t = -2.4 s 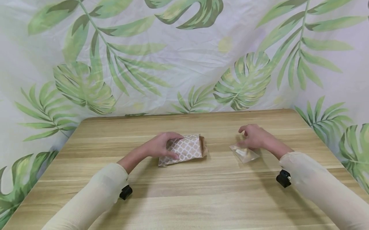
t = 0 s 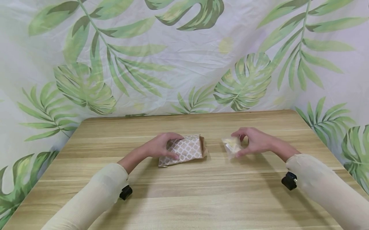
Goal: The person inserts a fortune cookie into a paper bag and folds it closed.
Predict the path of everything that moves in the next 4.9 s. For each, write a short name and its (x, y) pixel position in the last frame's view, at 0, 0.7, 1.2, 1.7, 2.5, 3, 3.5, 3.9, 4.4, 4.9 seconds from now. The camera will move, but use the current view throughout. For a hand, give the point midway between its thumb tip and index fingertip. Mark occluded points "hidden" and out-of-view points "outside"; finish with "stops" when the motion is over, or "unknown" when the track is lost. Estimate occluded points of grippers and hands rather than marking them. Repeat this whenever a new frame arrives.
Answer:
fortune cookie in clear wrapper: (232, 146) (225, 144) (219, 142) (216, 142) (208, 144) (208, 143) (206, 143) stops
right hand: (227, 145) (220, 142) (215, 142) (210, 140) (202, 141) (201, 140) (199, 141) (197, 142) (195, 144) (200, 140)

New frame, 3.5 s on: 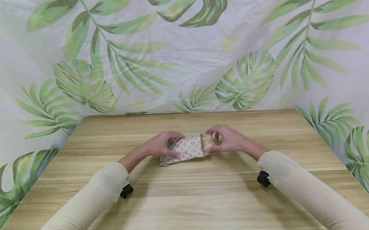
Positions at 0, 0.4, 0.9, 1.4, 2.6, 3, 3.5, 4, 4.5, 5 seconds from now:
right hand: (200, 141) (198, 141) (196, 143) (201, 140) (195, 143) (196, 144) (192, 146) (192, 146) (198, 141) (201, 143)

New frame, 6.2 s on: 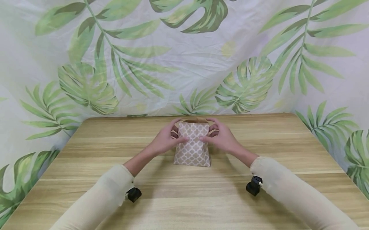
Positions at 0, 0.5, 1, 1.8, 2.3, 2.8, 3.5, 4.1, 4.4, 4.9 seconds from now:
left hand: (178, 128) (185, 131) (187, 133) (187, 133) (179, 132) (181, 132) (181, 139) (180, 139) (178, 136) (181, 129)
right hand: (197, 128) (195, 128) (194, 128) (193, 127) (196, 133) (193, 134) (190, 140) (191, 139) (193, 135) (195, 131)

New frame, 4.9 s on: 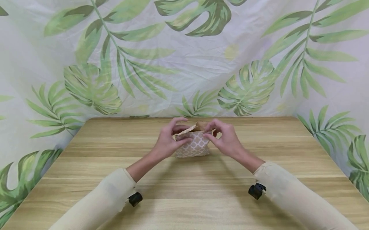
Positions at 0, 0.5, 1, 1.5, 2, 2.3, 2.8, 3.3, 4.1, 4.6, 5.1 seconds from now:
patterned paper bag: (193, 142) (193, 142) (193, 148) (193, 152) (194, 153) (193, 154) (194, 155) (196, 150) (195, 147) (195, 150) (195, 151)
left hand: (184, 130) (181, 130) (181, 131) (177, 135) (177, 135) (182, 134) (185, 136) (180, 133) (182, 130) (184, 131) (183, 133)
right hand: (198, 132) (198, 125) (197, 128) (201, 133) (200, 136) (198, 137) (199, 136) (203, 136) (183, 131) (185, 132) (197, 134)

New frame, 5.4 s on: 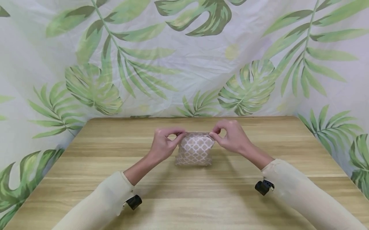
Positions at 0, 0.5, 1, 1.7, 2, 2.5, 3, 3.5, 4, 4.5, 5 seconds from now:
patterned paper bag: (195, 149) (190, 144) (193, 144) (196, 147) (195, 148) (192, 145) (190, 143) (193, 143) (195, 147) (198, 154) (198, 159)
right hand: (204, 134) (207, 131) (197, 132) (185, 131) (191, 131) (204, 131) (208, 129) (199, 129) (204, 131) (205, 133) (203, 138)

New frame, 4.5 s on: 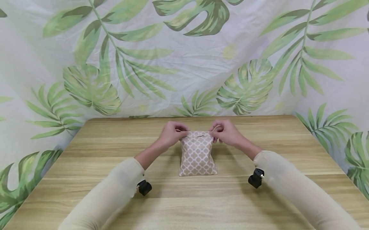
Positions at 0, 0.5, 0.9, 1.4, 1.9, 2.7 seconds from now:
right hand: (204, 133) (202, 138) (199, 138) (191, 137) (198, 136) (203, 137)

